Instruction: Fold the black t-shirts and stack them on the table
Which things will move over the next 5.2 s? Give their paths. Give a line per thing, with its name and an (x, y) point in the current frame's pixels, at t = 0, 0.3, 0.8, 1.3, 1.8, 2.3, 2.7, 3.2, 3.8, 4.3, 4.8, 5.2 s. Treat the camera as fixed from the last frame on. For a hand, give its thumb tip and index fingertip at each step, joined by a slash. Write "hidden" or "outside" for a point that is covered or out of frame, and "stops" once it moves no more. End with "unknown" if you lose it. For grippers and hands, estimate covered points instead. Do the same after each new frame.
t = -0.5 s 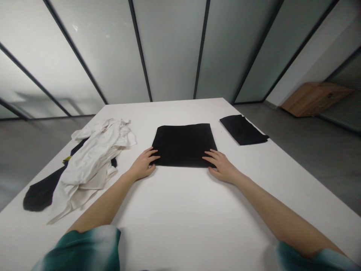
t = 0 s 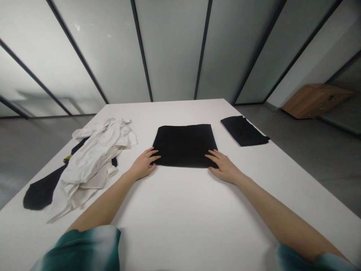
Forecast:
folded black t-shirt: (185, 147) (185, 147) (185, 146) (185, 147) (184, 149) (185, 149) (185, 148) (183, 137) stops
left hand: (154, 164)/(161, 158) (157, 165)/(161, 155) (162, 167)/(154, 169) (164, 160)/(160, 156) (169, 135)/(160, 128) (183, 162)/(176, 148) (182, 163)/(176, 149) (177, 149)/(173, 138) (175, 164)/(175, 151) (175, 159)/(178, 156) (174, 155)/(177, 153) (176, 159)/(178, 154)
right hand: (209, 167)/(204, 156) (207, 164)/(204, 153) (201, 132)/(202, 126) (206, 137)/(208, 135) (206, 160)/(208, 154) (197, 154)/(197, 145) (196, 153)/(195, 144) (192, 142)/(193, 135) (202, 149)/(199, 141) (192, 162)/(190, 150) (211, 154)/(200, 145) (208, 149)/(202, 144)

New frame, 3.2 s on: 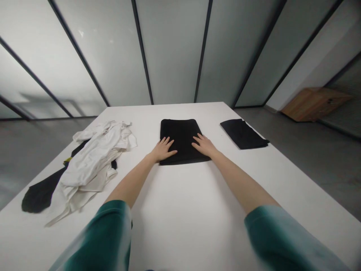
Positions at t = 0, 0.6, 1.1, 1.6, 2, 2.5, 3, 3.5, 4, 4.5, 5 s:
folded black t-shirt: (182, 140) (182, 141) (182, 141) (182, 141) (182, 140) (184, 140) (183, 141) (182, 151) (181, 141) stops
left hand: (177, 152)/(173, 141) (174, 167)/(174, 154) (174, 162)/(178, 159) (173, 158)/(176, 156) (175, 162)/(178, 157) (163, 162)/(167, 151) (161, 158)/(168, 152) (165, 156)/(166, 154) (164, 137)/(165, 135) (164, 139)/(158, 130) (172, 144)/(168, 137)
right hand: (191, 145)/(193, 137) (201, 152)/(199, 144) (192, 165)/(189, 153) (210, 157)/(200, 148) (208, 152)/(201, 147) (208, 149)/(203, 145) (209, 154)/(202, 149) (201, 146)/(198, 145) (196, 134)/(193, 130) (194, 133)/(197, 126) (188, 145)/(191, 137)

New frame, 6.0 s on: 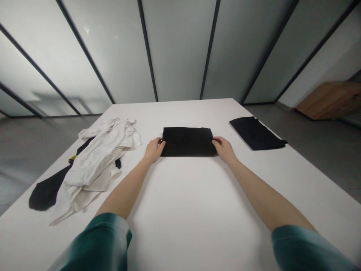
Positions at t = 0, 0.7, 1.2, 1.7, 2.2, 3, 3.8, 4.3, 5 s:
folded black t-shirt: (188, 142) (188, 142) (188, 142) (188, 142) (188, 142) (188, 146) (278, 107) (266, 114) (260, 128)
right hand: (213, 141)/(210, 139) (212, 140)/(210, 139) (211, 139)/(210, 138) (207, 141)/(209, 141) (206, 143)/(208, 146) (201, 146)/(197, 145) (286, 101)/(290, 95) (277, 124)/(277, 121) (267, 137)/(274, 134)

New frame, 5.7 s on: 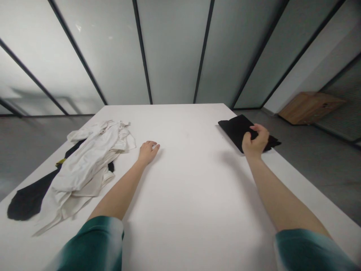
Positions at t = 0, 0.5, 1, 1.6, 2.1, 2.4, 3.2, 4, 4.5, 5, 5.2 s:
white t-shirt: (87, 158) (87, 158) (87, 158) (87, 158) (87, 158) (87, 158) hidden (178, 146) (177, 154) stops
right hand: (248, 134)/(250, 126) (201, 150)/(198, 147) (201, 150)/(198, 147) (201, 150)/(198, 147) (201, 150)/(198, 147) (201, 150)/(198, 147) (200, 150)/(198, 147) (199, 150)/(200, 139) (206, 147)/(205, 147) (212, 142)/(207, 142) (207, 145)/(205, 142)

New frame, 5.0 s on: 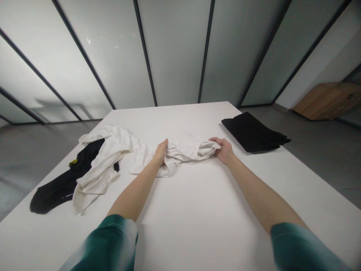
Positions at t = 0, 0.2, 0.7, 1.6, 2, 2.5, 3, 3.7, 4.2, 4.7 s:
white t-shirt: (176, 155) (176, 156) (173, 153) (177, 157) (169, 152) (177, 157) (173, 152) (185, 167) (185, 163) (186, 162)
right hand: (215, 141)/(209, 142) (210, 144)/(208, 142) (212, 140)/(209, 141) (212, 140)/(211, 134) (203, 146)/(203, 141) (199, 146)/(201, 147) (196, 153)/(193, 150) (199, 156)/(197, 155) (209, 143)/(208, 136) (207, 139)/(209, 140)

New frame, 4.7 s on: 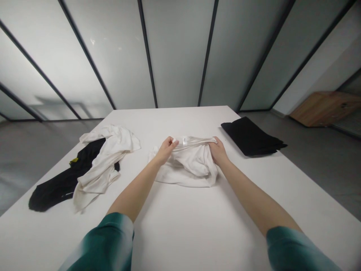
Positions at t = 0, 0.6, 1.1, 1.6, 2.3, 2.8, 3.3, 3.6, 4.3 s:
white t-shirt: (186, 163) (184, 149) (187, 148) (184, 144) (180, 142) (182, 142) (184, 146) (184, 144) (184, 139)
left hand: (179, 142)/(176, 143) (157, 130)/(158, 129) (154, 132)/(150, 133) (154, 123)/(154, 124) (164, 153)/(165, 155) (180, 152)/(177, 155) (169, 147)/(166, 149) (168, 149)/(169, 147) (178, 161)/(181, 155)
right hand: (207, 142)/(209, 143) (226, 129)/(223, 126) (236, 124)/(231, 126) unknown

